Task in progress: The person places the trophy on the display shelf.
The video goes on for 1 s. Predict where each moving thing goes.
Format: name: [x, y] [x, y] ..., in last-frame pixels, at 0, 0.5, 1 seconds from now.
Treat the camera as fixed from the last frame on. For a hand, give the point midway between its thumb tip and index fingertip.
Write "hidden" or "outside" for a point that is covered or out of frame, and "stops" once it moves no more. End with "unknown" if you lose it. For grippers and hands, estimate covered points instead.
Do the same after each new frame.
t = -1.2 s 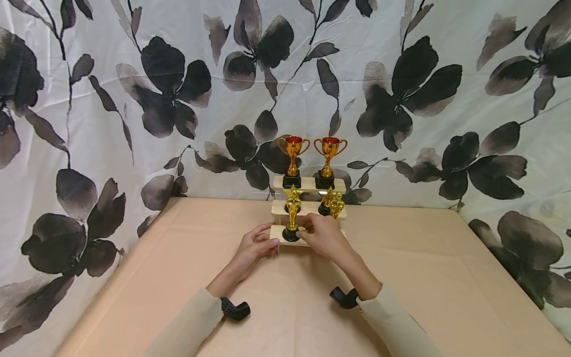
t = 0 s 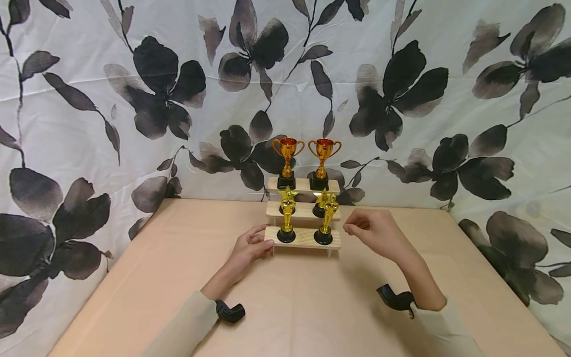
right hand: [352, 229] [359, 222] [367, 217]

